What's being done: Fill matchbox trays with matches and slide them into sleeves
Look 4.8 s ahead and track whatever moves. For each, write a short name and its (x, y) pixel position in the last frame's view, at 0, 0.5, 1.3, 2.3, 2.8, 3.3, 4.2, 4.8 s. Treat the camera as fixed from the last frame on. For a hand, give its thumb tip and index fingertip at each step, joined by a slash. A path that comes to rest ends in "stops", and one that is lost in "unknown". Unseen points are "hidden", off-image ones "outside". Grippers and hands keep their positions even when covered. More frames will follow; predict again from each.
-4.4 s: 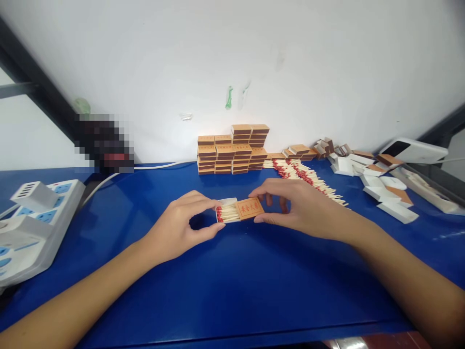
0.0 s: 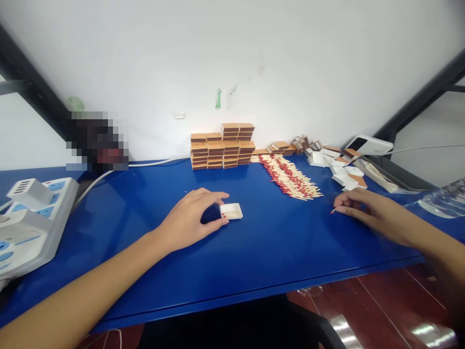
red-tipped match: (335, 209) (300, 198) (288, 199) (236, 214) (236, 214) (236, 214) hidden hidden
red-tipped match: hidden hidden hidden hidden (300, 196) (295, 199) (237, 216) hidden
right hand: (335, 208)/(335, 209) (300, 198)/(304, 202) (290, 199)/(295, 205) (307, 197)/(310, 201) (305, 196)/(307, 200) (300, 197)/(301, 200) (248, 215)/(247, 219) (243, 214)/(237, 216)

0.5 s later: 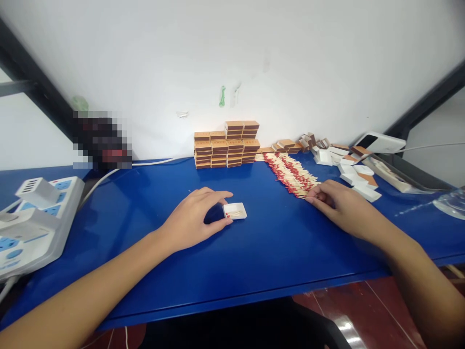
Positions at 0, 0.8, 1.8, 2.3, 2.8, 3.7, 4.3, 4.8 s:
red-tipped match: (306, 198) (294, 198) (240, 213) (240, 213) (240, 213) hidden hidden hidden
red-tipped match: hidden hidden hidden (306, 196) (301, 198) (241, 215) hidden hidden
left hand: (230, 219)/(234, 198) (231, 222)/(235, 199) (231, 223)/(236, 199) (232, 223)/(236, 199) (232, 224)/(237, 200) stops
right hand: (306, 197)/(310, 202) (296, 199)/(301, 204) (313, 197)/(316, 200) (312, 196)/(313, 199) (306, 197)/(307, 200) (252, 215)/(251, 219) (247, 214)/(241, 216) (311, 198)/(312, 196)

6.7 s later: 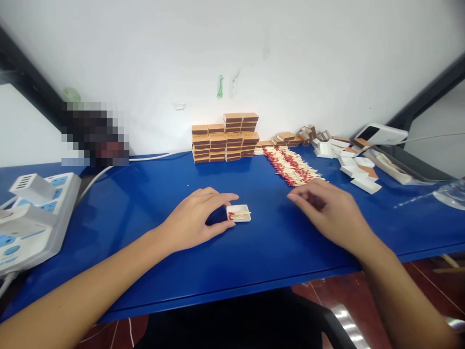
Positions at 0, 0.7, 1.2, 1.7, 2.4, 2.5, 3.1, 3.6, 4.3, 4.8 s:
white matchbox tray: (238, 213) (231, 205) (244, 192) (258, 195) (262, 198) stops
left hand: (234, 222)/(240, 200) (223, 208)/(228, 203) (236, 200)/(247, 194) (254, 202)/(262, 189) (258, 206)/(258, 195) (259, 206)/(259, 195) (262, 208)/(262, 197) (258, 205)/(255, 194) (260, 208)/(258, 197) (259, 208)/(257, 197)
right hand: (293, 195)/(292, 197) (330, 176)/(331, 180) (328, 174)/(326, 178) (313, 161)/(313, 167) (305, 184)/(311, 185) (305, 184)/(311, 185) (306, 178)/(310, 181) (303, 163)/(308, 166) (316, 191)/(322, 190) (317, 195)/(321, 193)

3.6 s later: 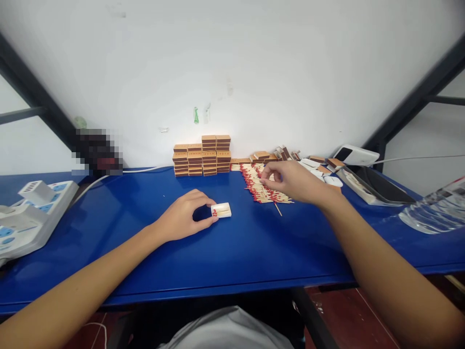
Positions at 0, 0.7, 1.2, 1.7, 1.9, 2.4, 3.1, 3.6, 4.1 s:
red-tipped match: (278, 209) (278, 211) (278, 208) (234, 207) (223, 214) hidden hidden hidden hidden
red-tipped match: hidden hidden hidden hidden hidden hidden hidden (265, 204) (241, 207)
left hand: (216, 217)/(217, 208) (217, 221)/(219, 211) (216, 221)/(219, 211) (221, 224)/(224, 214) (220, 224)/(223, 214) (215, 220)/(217, 210) (214, 220)/(216, 210) (214, 221)/(217, 210) (222, 224)/(224, 214)
right hand: (259, 182)/(265, 185) (272, 208)/(282, 208) (279, 212)/(285, 210) (239, 210)/(243, 211) (229, 217)/(229, 217) (266, 194)/(272, 195) (267, 208)/(275, 208) (263, 206)/(270, 207) (242, 208)/(247, 210)

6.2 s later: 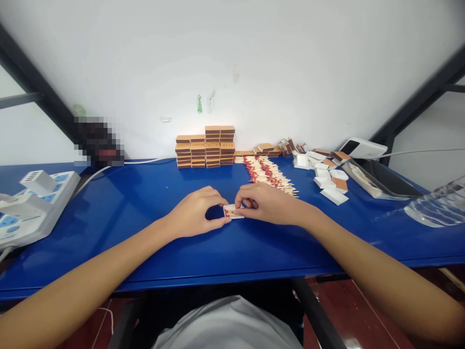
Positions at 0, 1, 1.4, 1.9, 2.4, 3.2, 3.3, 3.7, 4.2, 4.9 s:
red-tipped match: hidden hidden hidden hidden (266, 197) (261, 200) (260, 200) (244, 201) hidden hidden
right hand: (239, 210)/(242, 211) (240, 208)/(243, 211) (239, 206)/(240, 208) (240, 203)/(243, 204) (270, 199)/(276, 201) (264, 202)/(270, 203) (263, 203)/(268, 204) (250, 205)/(255, 206) (258, 189)/(262, 194) (259, 198)/(265, 200)

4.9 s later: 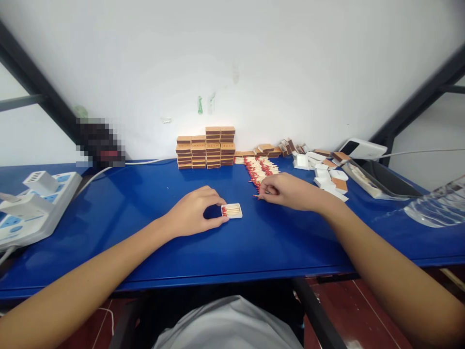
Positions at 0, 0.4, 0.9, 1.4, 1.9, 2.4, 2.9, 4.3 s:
red-tipped match: (258, 196) (264, 197) (261, 199) (232, 208) hidden hidden hidden hidden
red-tipped match: hidden hidden hidden hidden (268, 193) (266, 193) (264, 193) (233, 207)
right hand: (259, 199)/(266, 201) (266, 199)/(273, 202) (263, 199)/(268, 202) (235, 210)/(238, 212) (273, 190)/(279, 192) (268, 194)/(274, 194) (263, 195)/(271, 197) (237, 208)/(240, 211)

